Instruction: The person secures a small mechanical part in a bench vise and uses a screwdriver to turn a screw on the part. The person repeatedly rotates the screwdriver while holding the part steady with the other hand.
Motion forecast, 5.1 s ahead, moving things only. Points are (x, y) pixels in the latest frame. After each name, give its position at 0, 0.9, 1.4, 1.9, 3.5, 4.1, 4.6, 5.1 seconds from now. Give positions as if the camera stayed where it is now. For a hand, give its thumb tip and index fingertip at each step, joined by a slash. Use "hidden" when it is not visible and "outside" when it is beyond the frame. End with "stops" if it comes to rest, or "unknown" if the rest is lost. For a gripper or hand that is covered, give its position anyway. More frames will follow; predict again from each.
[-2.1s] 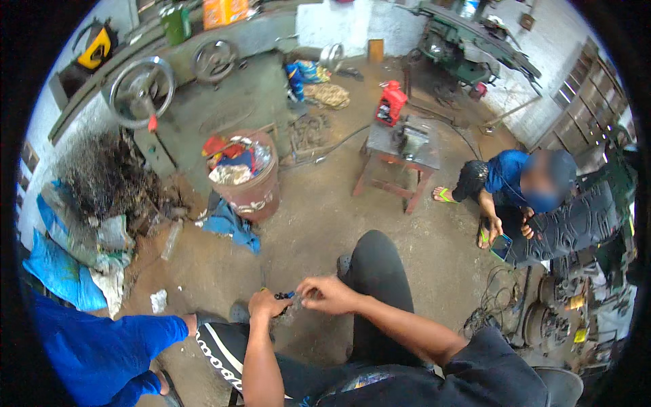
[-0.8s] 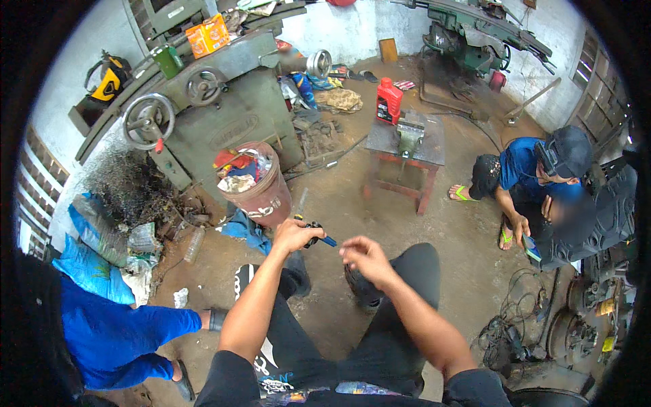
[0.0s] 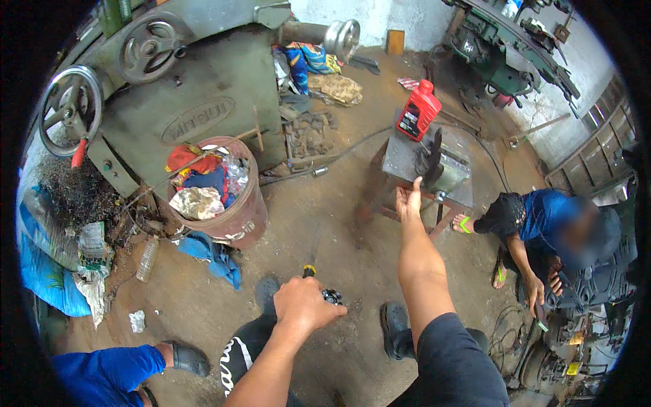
black mechanical part with blue lever: (332, 298) (331, 272) (312, 270) (300, 287) outside outside outside (461, 406)
file with yellow and black handle: (309, 269) (301, 255) (284, 251) hidden outside (376, 357) outside outside
small metal table with bench vise: (426, 171) (412, 203) (395, 234) (393, 304) (399, 326) stops
left hand: (339, 310)/(314, 296) (336, 288)/(310, 276) (318, 286)/(291, 268) (310, 284)/(282, 279) outside (358, 356)/(367, 345) outside outside
right hand: (422, 177)/(407, 182) (418, 225)/(407, 227) (407, 262)/(396, 261) (410, 320)/(400, 313) outside outside outside (461, 403)/(464, 387)

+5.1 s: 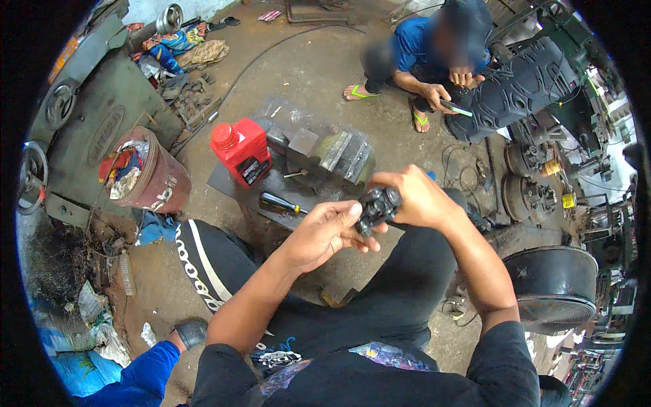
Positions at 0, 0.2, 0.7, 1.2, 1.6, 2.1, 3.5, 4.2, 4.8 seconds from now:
black mechanical part with blue lever: (378, 207) (365, 178) (355, 167) (358, 167) (344, 157) (352, 151) stops
steel vise handle: (370, 191) (370, 191) (370, 191) (370, 191) (370, 191) (370, 191) (368, 195) (361, 209) (360, 206)
left hand: (350, 202)/(376, 212) (341, 176)/(366, 193) (328, 155)/(355, 183) (338, 172)/(362, 186) (339, 160)/(346, 179) (341, 160)/(345, 173) (343, 158)/(345, 182) (342, 154)/(343, 178) (341, 152)/(342, 167)
right hand: (388, 210)/(372, 188) (376, 180)/(358, 162) (371, 165)/(356, 160) (369, 157)/(353, 150) (357, 146)/(339, 136) (376, 132)/(359, 127) (377, 166)/(359, 178) (348, 217)/(345, 226) (344, 223)/(344, 223)

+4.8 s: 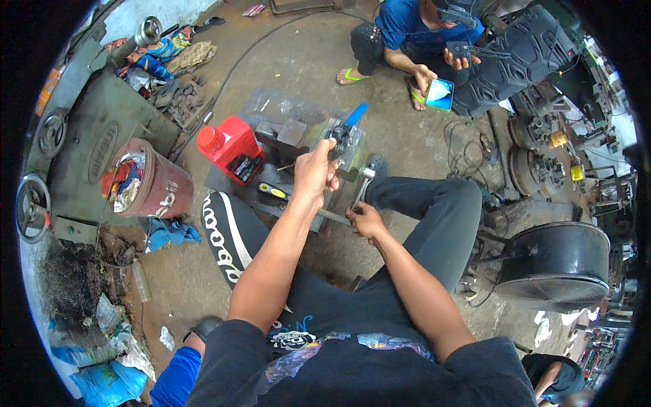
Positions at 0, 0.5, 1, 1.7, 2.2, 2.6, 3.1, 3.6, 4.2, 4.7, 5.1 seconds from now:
black mechanical part with blue lever: (341, 135) (341, 132) (342, 136) (342, 136) (342, 136) (341, 138) (341, 140) (340, 145) (341, 147) (328, 145) (325, 144)
steel vise handle: (361, 191) (381, 142) (357, 200) (359, 198) (359, 199) (367, 180) (363, 197) (365, 186) (361, 206) (357, 187) (356, 173)
left hand: (331, 140)/(334, 154) (331, 140)/(335, 158) (329, 138)/(332, 162) (331, 139)/(334, 161) (335, 139)/(340, 163) (332, 140)/(335, 164) (330, 146)/(336, 169) (331, 153)/(336, 176) (335, 154)/(340, 177) (312, 146)/(318, 166) (307, 143)/(314, 165)
right hand: (345, 210)/(346, 210) (390, 127)/(385, 123) (366, 190)/(361, 208) (341, 208)/(346, 204) (321, 224)/(331, 235) (359, 181)/(352, 182) (361, 179)/(356, 181) (370, 176)/(368, 188) (379, 188)/(369, 200) (363, 194)/(366, 193) (358, 180)/(357, 185)

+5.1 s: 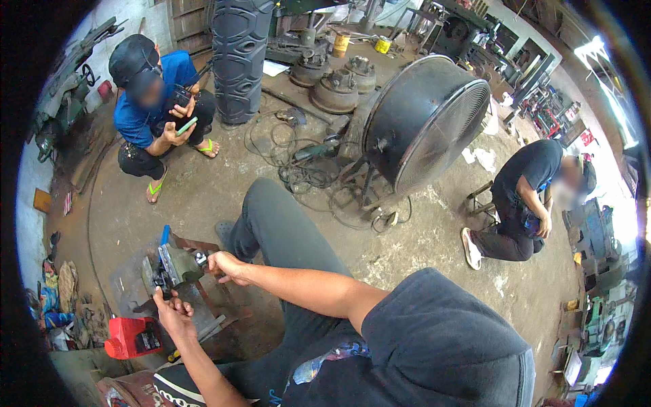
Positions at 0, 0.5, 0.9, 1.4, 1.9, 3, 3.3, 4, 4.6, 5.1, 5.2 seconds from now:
black mechanical part with blue lever: (163, 275) (156, 278) (155, 280) (167, 270) (170, 266) (175, 267) (174, 265) (172, 263) stops
steel vise handle: (204, 263) (204, 262) (204, 262) (204, 262) (215, 252) (223, 267) (221, 275) (221, 244) (195, 254) (196, 220) (195, 219)
left hand: (153, 287)/(173, 293) (144, 287)/(161, 292) (144, 291)/(158, 297) (162, 282)/(179, 285) (165, 281)/(179, 284) (171, 281)/(186, 285) (168, 280)/(188, 289) (165, 275)/(185, 285) stops
right hand: (210, 266)/(214, 269) (282, 200)/(282, 199) (423, 183)/(413, 190) (345, 197)/(343, 194) (195, 216)/(208, 232) (215, 246)/(221, 249) (213, 263)/(215, 255) (217, 231)/(217, 243) (196, 258)/(190, 246) (179, 221)/(191, 230) (177, 220)/(188, 231)

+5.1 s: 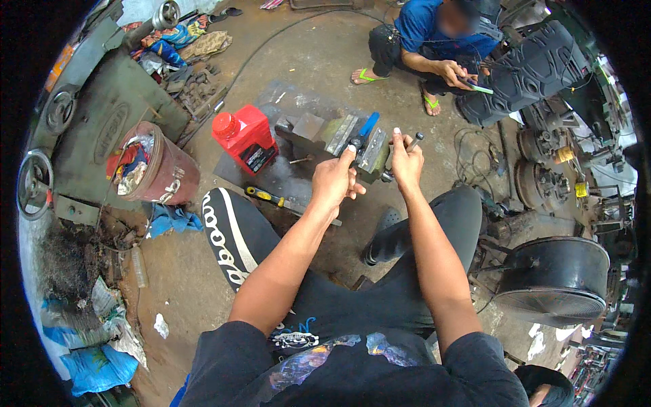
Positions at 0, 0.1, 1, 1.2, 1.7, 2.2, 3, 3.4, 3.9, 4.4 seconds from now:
black mechanical part with blue lever: (357, 144) (357, 144) (357, 145) (355, 150) (360, 168) stops
steel vise handle: (409, 149) (410, 148) (394, 163) (395, 162) (396, 165) (413, 163) hidden hidden hidden hidden
smartphone: hidden hidden hidden hidden hidden hidden hidden (282, 393) (278, 385) (249, 395)
left hand: (351, 146)/(352, 174) (351, 146)/(352, 174) (353, 147)/(357, 176) (340, 143)/(356, 173) (339, 151)/(346, 178) (208, 254)/(216, 249) (278, 355)/(274, 358) (294, 398)/(260, 394) (292, 386)/(264, 385) (235, 386)/(240, 381)
right hand: (396, 131)/(391, 146) (397, 129)/(389, 143) (400, 114)/(412, 115) (400, 117)/(407, 121) (388, 135)/(398, 139) (395, 121)/(395, 123) (353, 127)/(356, 127) (344, 132)/(348, 131) (315, 146)/(321, 141) (338, 193)/(343, 186)

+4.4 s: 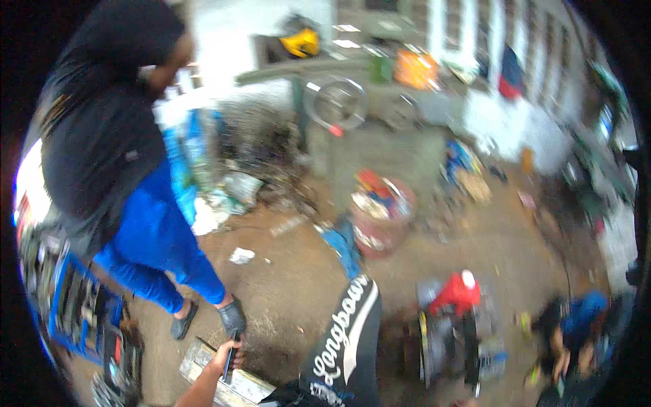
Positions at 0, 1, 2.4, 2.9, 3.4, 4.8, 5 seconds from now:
smartphone: (231, 358) (389, 392) outside outside (390, 403) (281, 332) (282, 329)
white-topped metal bench: (229, 379) (225, 389) outside outside (281, 342) hidden hidden
left hand: (238, 346)/(240, 348) (261, 396)/(250, 381) (240, 378)/(234, 373) (244, 328)/(240, 323) (319, 367)/(316, 363) (274, 339)/(262, 329) (275, 326)/(262, 314)
right hand: (436, 369)/(441, 368) outside/(392, 385) outside outside outside (431, 395)/(426, 398) (443, 378)/(438, 384)

